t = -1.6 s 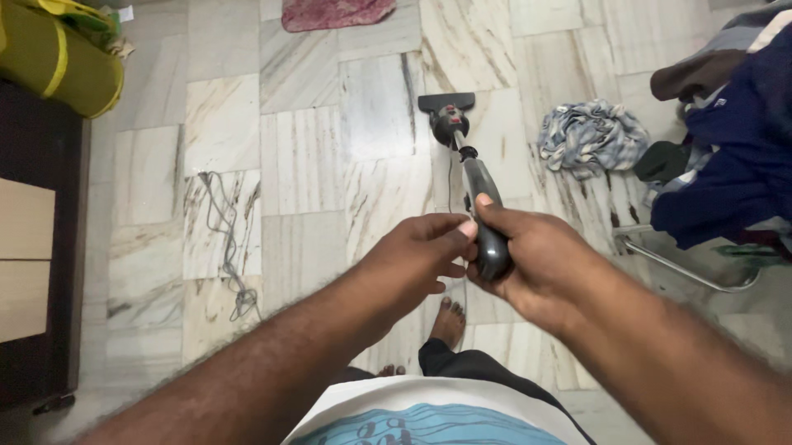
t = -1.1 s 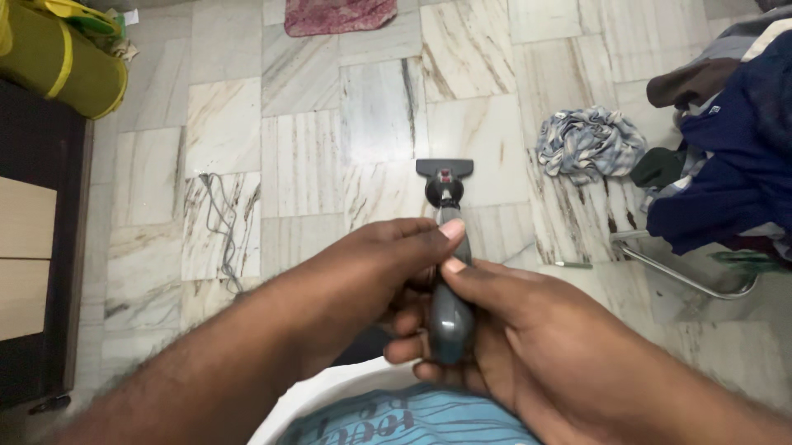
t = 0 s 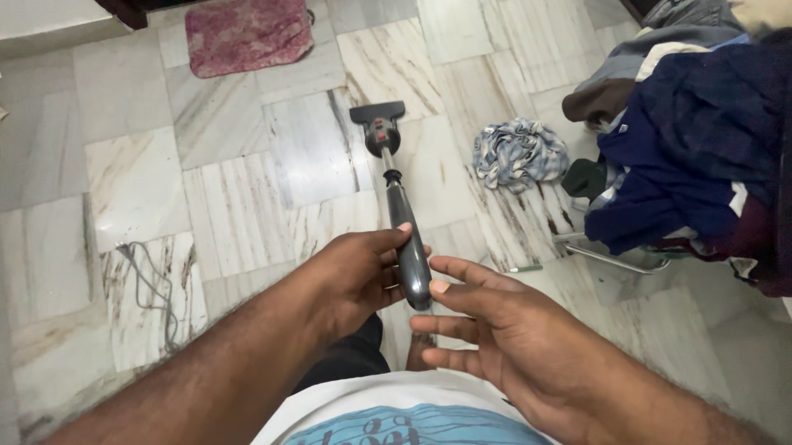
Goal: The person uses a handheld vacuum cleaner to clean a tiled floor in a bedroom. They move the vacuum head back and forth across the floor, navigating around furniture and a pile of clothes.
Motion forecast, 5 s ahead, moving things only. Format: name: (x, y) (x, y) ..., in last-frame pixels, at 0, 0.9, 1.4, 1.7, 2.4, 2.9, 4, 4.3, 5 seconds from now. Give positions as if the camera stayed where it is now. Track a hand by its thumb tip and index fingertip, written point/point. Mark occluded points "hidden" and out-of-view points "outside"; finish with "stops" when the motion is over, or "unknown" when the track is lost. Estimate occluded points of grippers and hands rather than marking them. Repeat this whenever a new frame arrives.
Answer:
gray stick vacuum cleaner: (392, 177) (289, 215) (277, 173) (318, 153) (255, 135) (235, 137) (287, 75) (260, 87) (329, 17)
left hand: (405, 227)/(420, 248) (266, 289)/(250, 322) (256, 271)/(252, 266) (295, 229)/(297, 209) (206, 204)/(196, 213) (223, 211)/(259, 178) (261, 129)/(262, 173) (222, 156)/(225, 185) (291, 80)/(288, 98)
right hand: (443, 288)/(425, 272) (374, 274)/(356, 276) (319, 210)/(299, 217) (308, 183)/(290, 191) (297, 167)/(282, 179) (271, 159)/(268, 171) (313, 150)/(321, 154) (288, 135)/(289, 145) (337, 56)/(333, 79)

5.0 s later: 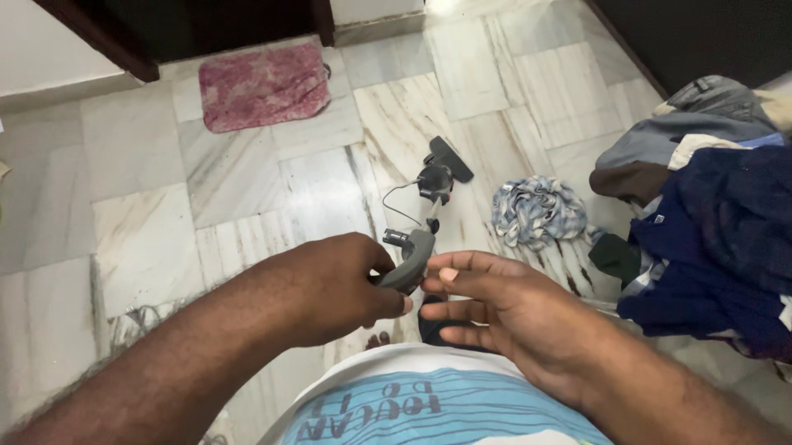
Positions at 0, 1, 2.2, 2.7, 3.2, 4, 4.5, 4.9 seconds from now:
gray stick vacuum cleaner: (431, 225) (545, 81) (558, 7) outside outside outside outside outside
left hand: (401, 309)/(382, 299) (506, 144)/(480, 142) (502, 21)/(475, 12) (529, 16)/(492, 18) outside outside outside outside
right hand: (445, 276)/(428, 277) (526, 134)/(506, 155) (545, 81)/(515, 100) (530, 55)/(501, 81) (496, 9)/(466, 41) outside outside/(492, 2) outside/(545, 5)

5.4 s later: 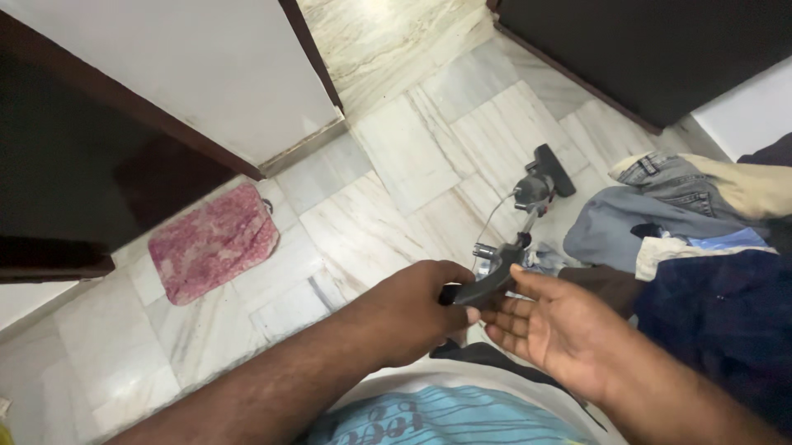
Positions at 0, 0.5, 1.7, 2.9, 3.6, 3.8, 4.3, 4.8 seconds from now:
gray stick vacuum cleaner: (522, 240) (574, 222) (560, 228) (585, 239) (563, 214) (539, 215) (522, 207) (537, 183)
left hand: (474, 318)/(474, 292) (547, 284)/(518, 277) (700, 374)/(663, 357) (630, 308)/(614, 266) (618, 286)/(617, 237) (589, 279)/(593, 243) (566, 271)/(566, 238) (577, 254)/(565, 212)
right hand: (517, 270)/(494, 290) (553, 250)/(542, 269) (596, 264)/(570, 301) (717, 358)/(694, 324) (676, 301)/(660, 289) (627, 294)/(615, 291) (603, 282)/(590, 280) (634, 245)/(612, 240)

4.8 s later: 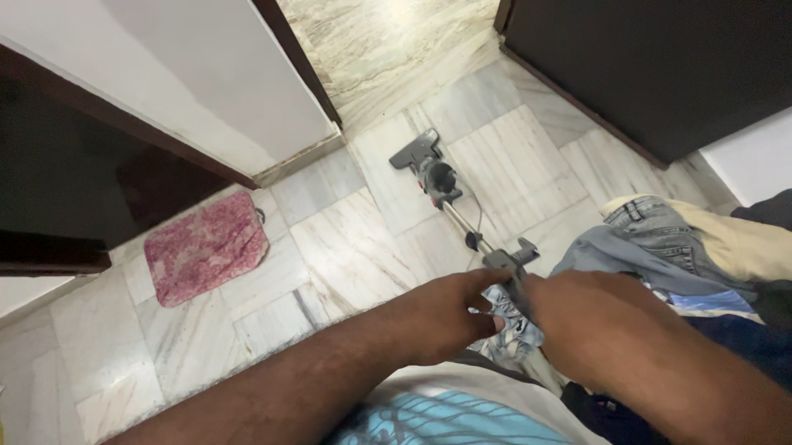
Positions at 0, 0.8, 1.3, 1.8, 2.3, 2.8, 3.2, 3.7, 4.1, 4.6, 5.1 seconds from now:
gray stick vacuum cleaner: (474, 241) (437, 241) (368, 189) (295, 176) (272, 167) (265, 117) (220, 90) (159, 85) (221, 73) (255, 69) (144, 52)
left hand: (503, 326)/(506, 273) (466, 323)/(480, 266) (381, 242)/(403, 221) (301, 191)/(339, 187) (261, 211)/(307, 205) (256, 178)/(299, 159) (220, 110)/(280, 129) (131, 69)/(217, 101) (197, 116)/(238, 103) (234, 143)/(237, 138) (96, 97)/(138, 98)
right hand: (562, 322)/(547, 311) (510, 325)/(504, 324) (401, 289)/(422, 280) (287, 232)/(335, 273) (258, 263)/(302, 267) (248, 178)/(300, 182) (227, 128)/(211, 157) (146, 73)/(148, 141) (210, 127)/(232, 140) (254, 111)/(277, 135) (187, 97)/(222, 99)

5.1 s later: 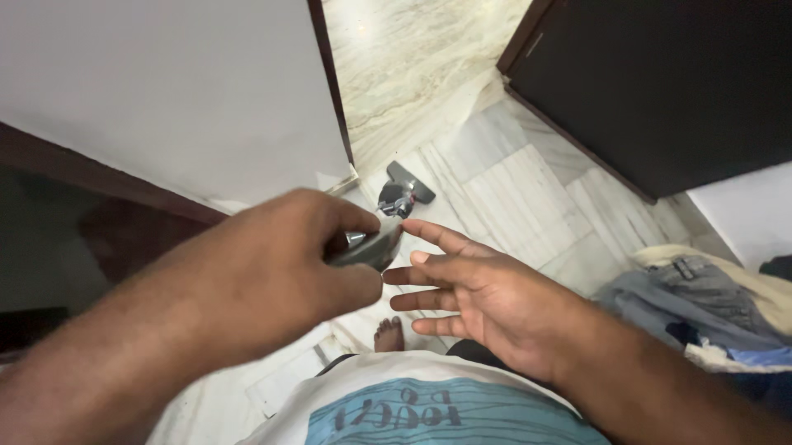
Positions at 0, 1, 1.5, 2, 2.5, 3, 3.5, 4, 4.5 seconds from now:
gray stick vacuum cleaner: (394, 219) (491, 183) (527, 159) (521, 148) (598, 141) (611, 164) (613, 159) (655, 150) (646, 151)
left hand: (368, 293)/(363, 261) (464, 262)/(452, 241) (484, 225)/(462, 206) (531, 142)/(482, 158) (595, 188)/(555, 183) (618, 203)/(572, 189) (622, 190)/(573, 180) (673, 195)/(622, 181) (649, 189)/(598, 168)
right hand: (421, 257)/(402, 228) (496, 221)/(477, 215) (518, 222)/(486, 203) (518, 170)/(480, 149) (585, 178)/(544, 169) (598, 201)/(543, 185) (621, 194)/(556, 174) (631, 188)/(593, 175) (642, 202)/(571, 175)

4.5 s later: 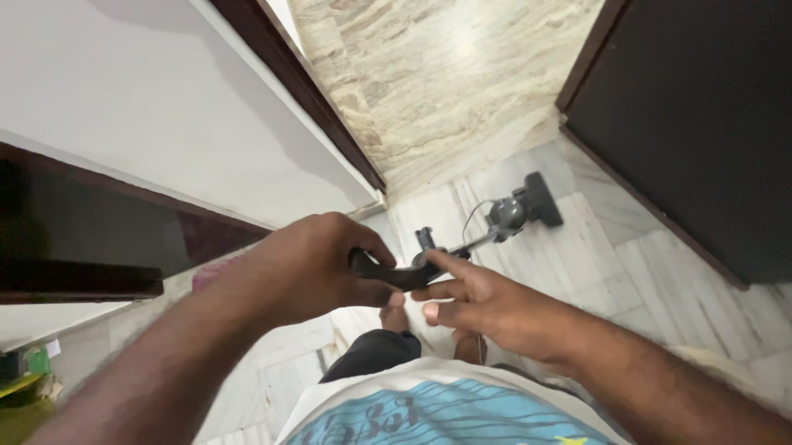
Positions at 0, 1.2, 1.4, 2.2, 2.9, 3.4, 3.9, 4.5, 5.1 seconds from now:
gray stick vacuum cleaner: (460, 253) (510, 267) (499, 264) (446, 253) (525, 264) (476, 261) (393, 209) (422, 187) (467, 203)
left hand: (397, 299)/(390, 264) (460, 325)/(438, 295) (430, 325)/(423, 279) (434, 298)/(405, 263) (467, 324)/(456, 285) (397, 303)/(388, 266) (357, 206)/(360, 182) (367, 194)/(376, 172) (399, 215)/(399, 194)
right hand: (424, 308)/(426, 259) (467, 319)/(463, 270) (446, 324)/(435, 273) (441, 297)/(436, 245) (489, 302)/(492, 264) (437, 306)/(439, 251) (383, 254)/(386, 190) (393, 230)/(410, 183) (416, 242)/(443, 212)

